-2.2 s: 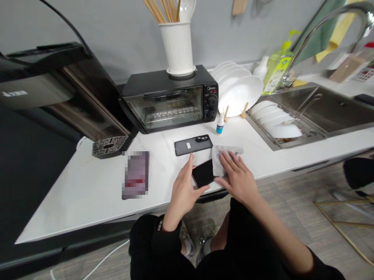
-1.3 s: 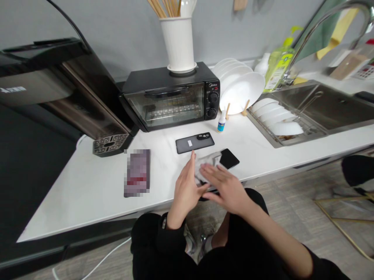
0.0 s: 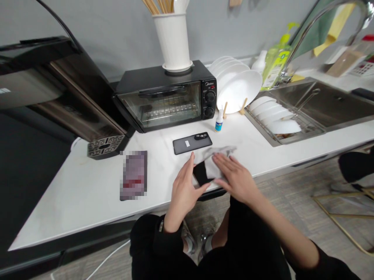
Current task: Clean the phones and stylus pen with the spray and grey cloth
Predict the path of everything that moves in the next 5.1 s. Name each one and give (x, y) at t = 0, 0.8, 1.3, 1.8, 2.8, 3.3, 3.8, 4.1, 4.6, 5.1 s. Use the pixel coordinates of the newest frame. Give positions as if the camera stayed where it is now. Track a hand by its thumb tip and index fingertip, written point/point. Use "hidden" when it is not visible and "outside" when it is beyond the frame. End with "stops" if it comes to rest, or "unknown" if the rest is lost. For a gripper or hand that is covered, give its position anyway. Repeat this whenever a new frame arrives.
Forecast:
black smartphone: (205, 172) (210, 169) (210, 163) (209, 167) (204, 170) (217, 163) (209, 168) stops
grey cleaning cloth: (217, 161) (222, 155) (221, 147) (219, 149) (215, 157) (202, 167) (221, 153) (215, 157) (217, 158) (223, 162)
left hand: (205, 183)/(193, 153) (206, 182)/(195, 154) (197, 170)/(196, 163) (206, 180)/(199, 162) (206, 181)/(195, 154) (201, 178)/(194, 153) (206, 180)/(196, 154) (205, 179)/(195, 153) (206, 180)/(195, 153) (206, 182)/(203, 170)
right hand: (205, 189)/(206, 163) (211, 178)/(210, 157) (227, 158)/(214, 148) (214, 162)/(211, 148) (205, 186)/(205, 163) (199, 195)/(198, 170) (208, 179)/(210, 158) (204, 187)/(204, 163) (208, 189)/(208, 163) (229, 175)/(223, 159)

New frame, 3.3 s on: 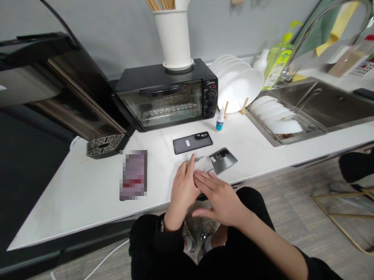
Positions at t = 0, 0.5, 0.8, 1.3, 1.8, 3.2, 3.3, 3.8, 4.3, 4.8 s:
black smartphone: (218, 163) (210, 168) (206, 171) (207, 169) (209, 170) (221, 156) (212, 162) (220, 157) (223, 158) (212, 163)
grey cleaning cloth: (203, 166) (222, 152) (216, 157) (218, 158) (224, 162) (203, 166) (230, 147) (200, 167) (203, 165) (224, 146)
left hand: (202, 177)/(196, 153) (207, 180)/(197, 153) (207, 179)/(197, 153) (207, 180)/(196, 153) (207, 182)/(204, 169) (204, 177)/(198, 163) stops
right hand: (200, 195)/(199, 169) (209, 179)/(211, 157) (206, 187)/(206, 162) (210, 188)/(209, 163) (230, 175)/(225, 159) (208, 185)/(205, 164) (210, 177)/(211, 157) (202, 191)/(202, 164) (202, 187)/(204, 160) (207, 178)/(208, 157)

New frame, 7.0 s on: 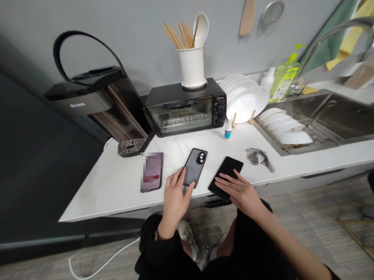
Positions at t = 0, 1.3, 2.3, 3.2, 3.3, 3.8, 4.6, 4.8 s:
black smartphone: (226, 176) (201, 170) (208, 170) (207, 166) (204, 170) (210, 164) stops
grey cleaning cloth: (258, 158) (258, 158) (256, 161) (196, 182) (207, 161) (197, 172) (196, 181) (198, 169)
translucent dark phone case: (194, 167) (202, 171) hidden hidden hidden hidden hidden hidden
left hand: (193, 183)/(186, 168) (199, 187)/(202, 173) (203, 188)/(197, 166) (200, 186)/(181, 161) (201, 186)/(182, 161) (202, 186)/(184, 160) stops
right hand: (227, 189)/(213, 182) (216, 158)/(210, 147) (240, 156)/(237, 149) (194, 194)/(192, 167) (195, 189)/(194, 164) (200, 190)/(194, 168) (201, 189)/(196, 168) (202, 185)/(199, 165)

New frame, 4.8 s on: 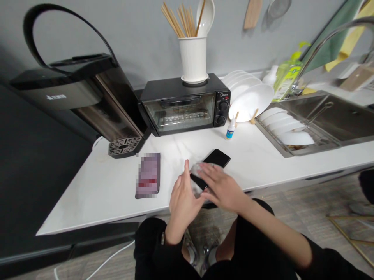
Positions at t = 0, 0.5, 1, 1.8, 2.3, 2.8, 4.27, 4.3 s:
black smartphone: (213, 163) (208, 167) (214, 161) (217, 168) (210, 170) (203, 168) (215, 162) (215, 162)
grey cleaning cloth: (199, 171) (219, 155) (201, 183) (219, 184) (213, 172) (210, 159) (201, 176) (201, 176)
translucent dark phone case: hidden hidden hidden hidden hidden (203, 168) (215, 162) (215, 162)
left hand: (203, 188)/(186, 161) (202, 187)/(187, 160) (200, 186)/(191, 162) (210, 192)/(209, 162) (203, 191)/(199, 167) (197, 176)/(198, 162) (203, 181)/(198, 168) (204, 181)/(198, 168)
right hand: (204, 189)/(201, 167) (215, 180)/(208, 163) (209, 188)/(201, 173) (226, 203)/(206, 183) (218, 182)/(210, 166) (216, 151)/(209, 151) (204, 199)/(202, 165) (204, 195)/(202, 165)

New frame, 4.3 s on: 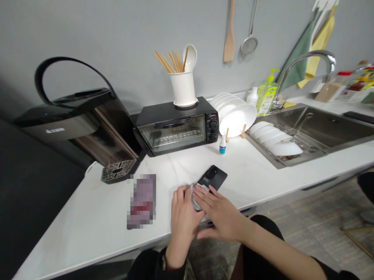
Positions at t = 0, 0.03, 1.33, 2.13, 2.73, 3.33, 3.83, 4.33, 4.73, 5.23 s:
black smartphone: (212, 180) (212, 180) (202, 192) (211, 176) (217, 174) (217, 185) (225, 182) (215, 190) (214, 191) (225, 182)
grey cleaning cloth: (198, 197) (198, 197) (209, 179) (200, 196) (224, 173) (223, 187) (208, 194) (222, 173) (221, 174) (208, 201)
translucent dark phone case: (212, 180) (212, 180) (202, 192) (211, 176) (217, 174) hidden hidden hidden hidden hidden
left hand: (201, 202)/(194, 188) (202, 202)/(195, 188) (200, 203)/(195, 189) (201, 200)/(191, 185) (211, 188)/(214, 175) (196, 193)/(201, 181) (205, 206)/(206, 183) (210, 206)/(202, 179) stops
right hand: (202, 223)/(198, 185) (203, 219)/(198, 184) (199, 204)/(203, 171) (202, 202)/(200, 174) (233, 163)/(223, 166) (226, 189)/(218, 187) (212, 198)/(205, 181) (217, 188)/(213, 172) (216, 187)/(212, 170) (214, 211)/(204, 188)

